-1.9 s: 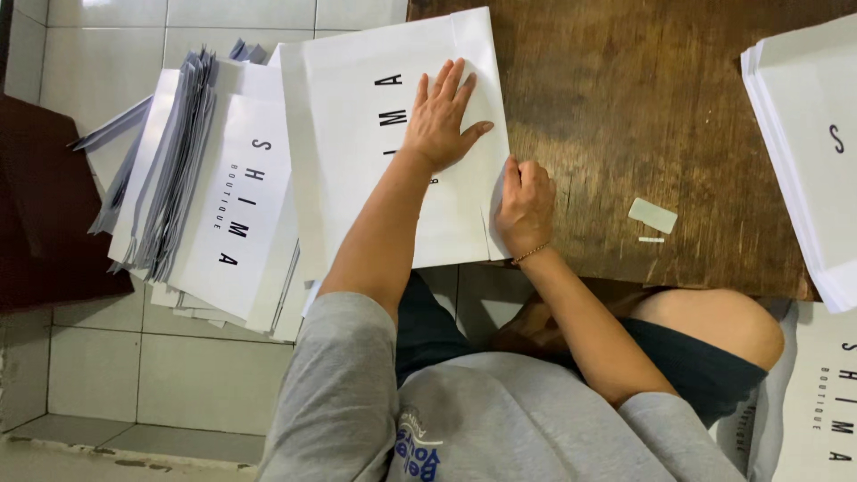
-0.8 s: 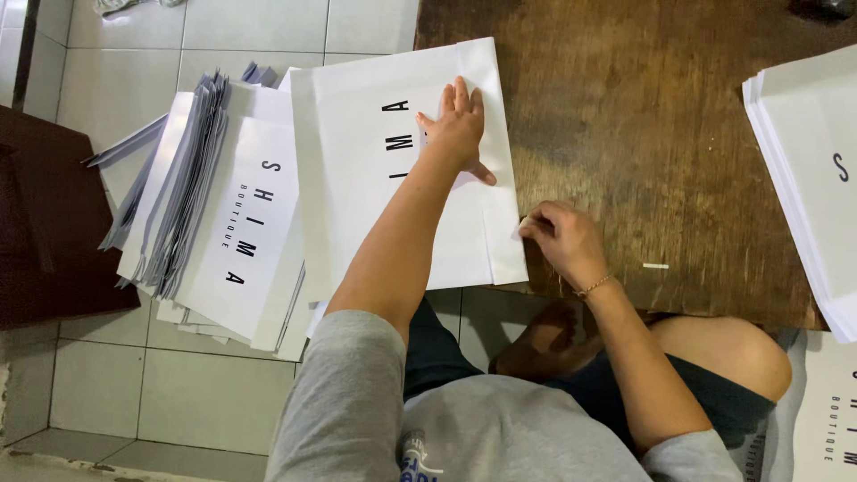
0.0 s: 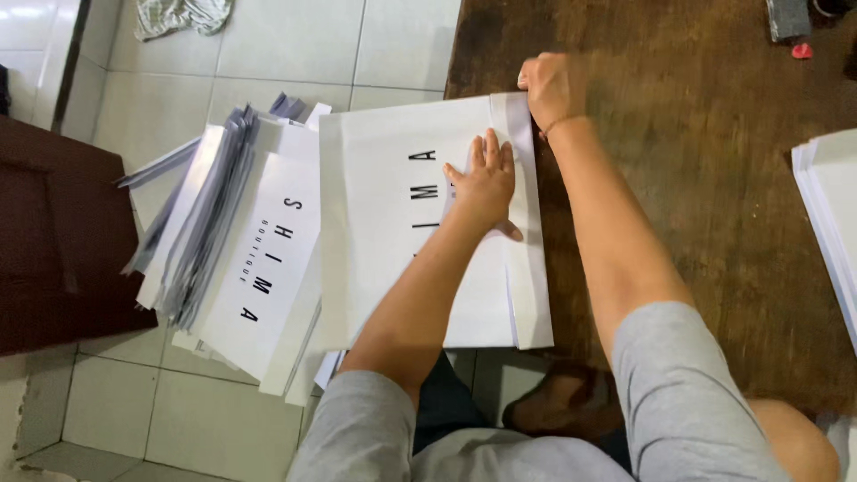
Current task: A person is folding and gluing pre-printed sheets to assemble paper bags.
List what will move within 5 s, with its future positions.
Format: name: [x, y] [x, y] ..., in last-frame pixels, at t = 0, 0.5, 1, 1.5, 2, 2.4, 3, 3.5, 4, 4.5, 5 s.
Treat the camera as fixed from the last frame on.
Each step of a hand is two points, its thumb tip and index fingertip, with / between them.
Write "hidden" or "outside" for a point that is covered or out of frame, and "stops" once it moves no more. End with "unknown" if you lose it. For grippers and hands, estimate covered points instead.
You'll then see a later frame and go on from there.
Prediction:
white SHIMA paper bag sheet: [431, 225] [430, 210] [442, 185] [451, 231] [435, 237] [434, 238] [439, 237] [436, 232] stops
small pale rectangular creasing tool: [522, 80] [585, 341] [704, 295] [705, 308] [705, 308] [705, 308] [705, 308] [705, 308] [705, 308] [701, 291] [554, 286]
left hand: [520, 242]/[504, 144] [532, 231]/[506, 137] [544, 260]/[528, 247] [501, 246]/[492, 211] [535, 206]/[522, 151] [534, 198]/[529, 157] [534, 201]/[521, 155] [524, 232]/[502, 149] [522, 213]/[510, 165] [520, 236]/[498, 146] [517, 236]/[499, 142]
right hand: [551, 102]/[533, 99] [557, 345]/[548, 341] [687, 299]/[713, 277] [574, 306]/[579, 289] [527, 315]/[530, 281] [527, 315]/[526, 284] [529, 314]/[527, 286] [531, 379]/[544, 350] [542, 243]/[534, 231] [691, 286]/[723, 286] [551, 286]/[562, 288]

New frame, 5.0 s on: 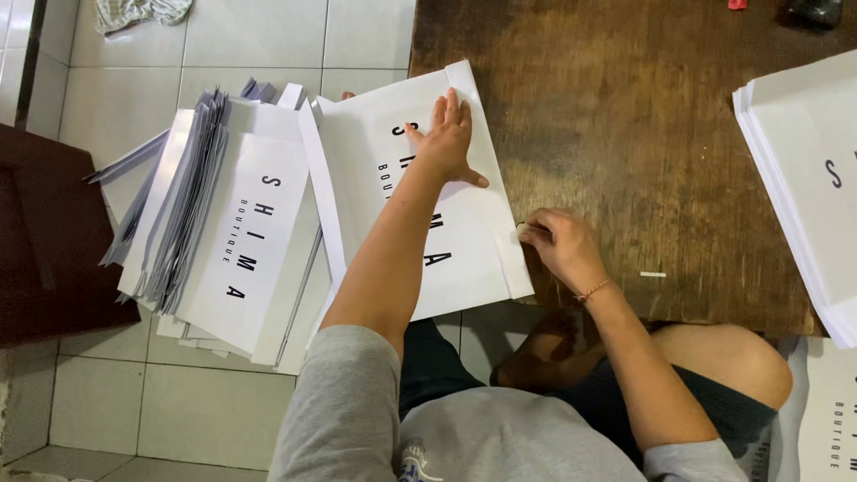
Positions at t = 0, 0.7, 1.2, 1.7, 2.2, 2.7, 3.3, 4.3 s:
white SHIMA paper bag sheet: [415, 194] [415, 212] [410, 193] [342, 209] [264, 245] stops
white SHIMA paper bag sheet: [814, 177] [814, 177] [814, 177] [814, 177] outside [693, 120] [448, 188] [433, 180]
small pale rectangular creasing tool: [522, 232] [456, 50] [529, 290] [664, 238] stops
left hand: [487, 191]/[463, 103] [482, 193]/[457, 108] [485, 189]/[462, 102] [428, 220]/[455, 198] [407, 217]/[409, 199] [412, 204]/[407, 209] [423, 202]/[412, 167] [527, 161]/[529, 120]
right hand: [520, 233]/[530, 235] [453, 50]/[466, 56] [539, 282]/[525, 288] [750, 231]/[762, 218] [799, 228]/[809, 220] [662, 241]/[653, 236] [599, 230]/[598, 216] [544, 208]/[542, 192]

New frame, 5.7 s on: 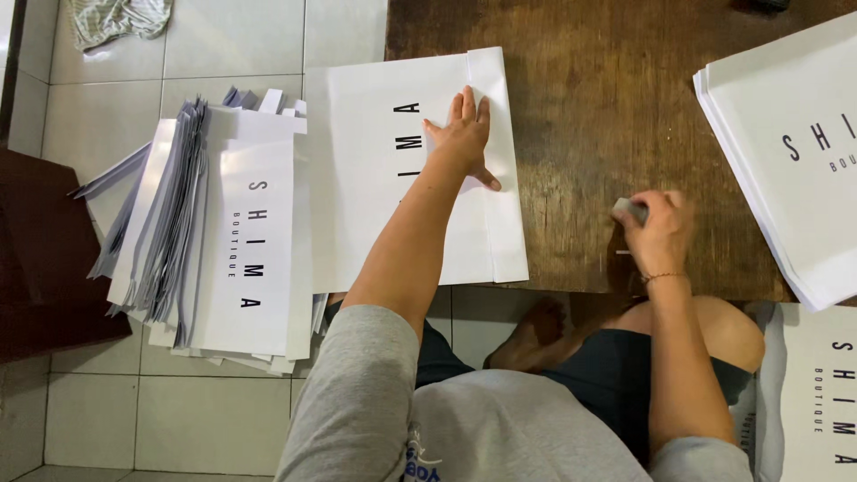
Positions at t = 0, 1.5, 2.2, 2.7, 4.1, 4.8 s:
white SHIMA paper bag sheet: [415, 171] [410, 165] [416, 137] [417, 176] [399, 175] [401, 170]
small pale rectangular creasing tool: [628, 210] [516, 209] [639, 207] [663, 202] [663, 202] [643, 198]
left hand: [498, 194]/[486, 104] [495, 189]/[479, 95] [496, 200]/[516, 157] [455, 181]/[448, 152] [485, 130]/[458, 86] [473, 176]/[450, 87]
right hand: [616, 213]/[634, 203] [532, 220]/[515, 209] [628, 216]/[652, 191] [532, 232]/[533, 217] [488, 264]/[491, 233] [636, 199]/[657, 199]

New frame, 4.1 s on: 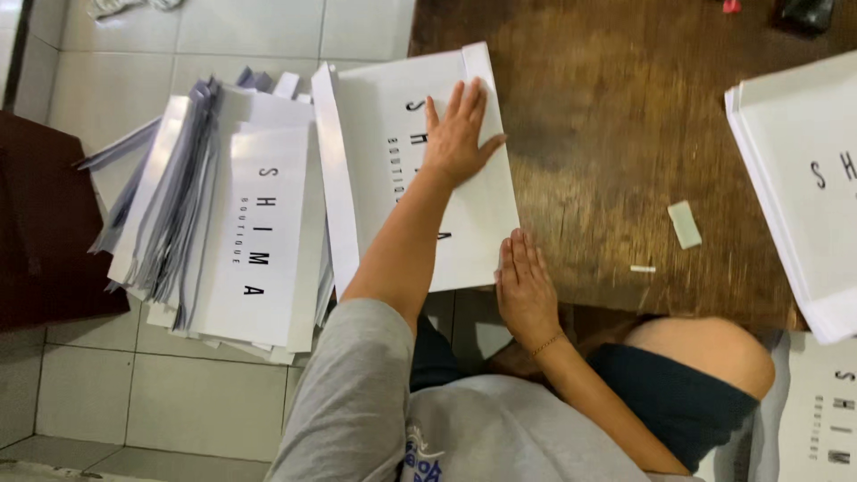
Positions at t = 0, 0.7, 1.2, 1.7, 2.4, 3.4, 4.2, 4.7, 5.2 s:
white SHIMA paper bag sheet: [415, 174] [415, 167] [414, 170] [414, 181] [409, 168] [251, 227] stops
white SHIMA paper bag sheet: [810, 183] [810, 183] [810, 183] [810, 183] [810, 183] outside [416, 177] [418, 183] [403, 184]
small pale rectangular creasing tool: [684, 224] [661, 215] [516, 224] [478, 46] [519, 268] [624, 245] stops
left hand: [507, 134]/[483, 87] [490, 181]/[474, 87] [490, 177]/[474, 85] [487, 179]/[470, 88] [489, 173]/[475, 81] [412, 199]/[415, 189] [321, 241]/[298, 208] [474, 187]/[461, 145] [492, 152]/[462, 88]
right hand: [499, 272]/[505, 241] [653, 216]/[676, 218] [524, 223]/[528, 229] [493, 46]/[487, 53] [522, 259]/[522, 263] [785, 225]/[792, 236] [471, 287]/[473, 267] [552, 222]/[546, 215] [506, 194]/[493, 173]

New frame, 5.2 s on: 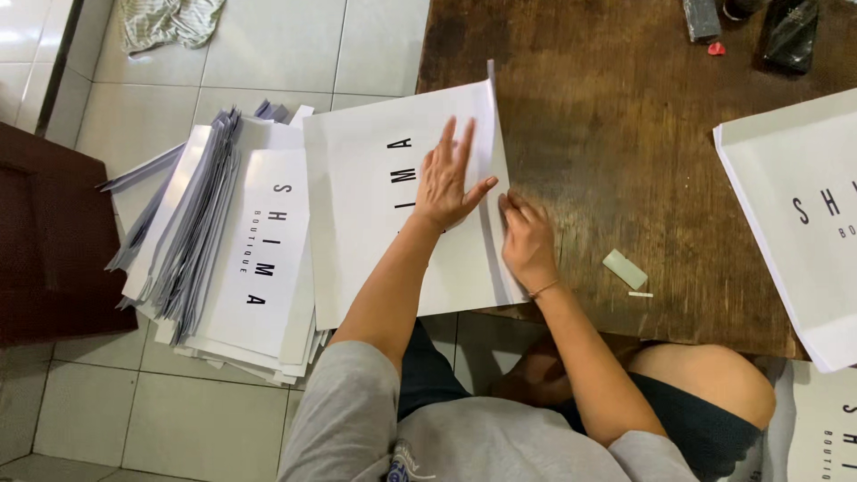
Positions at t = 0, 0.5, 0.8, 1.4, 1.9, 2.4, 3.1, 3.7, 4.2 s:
small pale rectangular creasing tool: [624, 269] [624, 269] [624, 269] [624, 269] [622, 262] [591, 259] [521, 243] [479, 75] [514, 222]
left hand: [497, 178]/[470, 121] [495, 179]/[491, 140] [495, 177]/[489, 140] [504, 186]/[484, 140] [497, 214]/[482, 129] [497, 214]/[479, 124] stops
right hand: [511, 218]/[499, 198] [513, 215]/[510, 199] [519, 212]/[510, 195] [507, 271]/[503, 248] [616, 259]/[643, 245] [581, 266]/[607, 268] [520, 244]/[527, 246] [487, 74]/[492, 80] [524, 225]/[516, 222]

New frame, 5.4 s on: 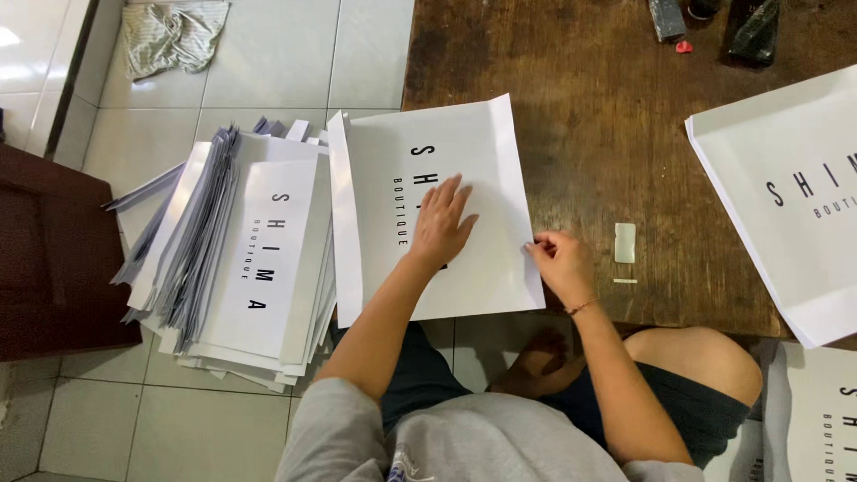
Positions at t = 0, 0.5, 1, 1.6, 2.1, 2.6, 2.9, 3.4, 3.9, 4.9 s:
white SHIMA paper bag sheet: [433, 212] [421, 211] [408, 202] [409, 202] [411, 193] [413, 198] [412, 195] [408, 205] [410, 200] [394, 215]
white SHIMA paper bag sheet: [795, 194] [795, 194] [795, 194] [795, 194] [795, 194] [795, 194] [795, 194] [795, 194] [795, 194] [832, 192]
small pale rectangular creasing tool: [624, 242] [624, 242] [624, 242] [624, 242] [624, 242] [589, 235] [508, 233] [463, 100] [501, 146] [601, 271]
left hand: [474, 215]/[469, 188] [494, 174]/[494, 133] [492, 164]/[487, 132] [490, 164]/[482, 132] [483, 203]/[465, 125] [483, 203]/[463, 125] [480, 201]/[464, 125] [475, 206]/[458, 128] [478, 204]/[460, 126] [478, 252]/[477, 232]
right hand: [528, 248]/[534, 239] [493, 267]/[493, 236] [483, 252]/[481, 220] [482, 248]/[484, 219] [497, 314]/[500, 284] [581, 228]/[595, 228] [508, 234]/[514, 232] [472, 101]/[473, 105] [493, 165]/[495, 171] [774, 249]/[767, 243]

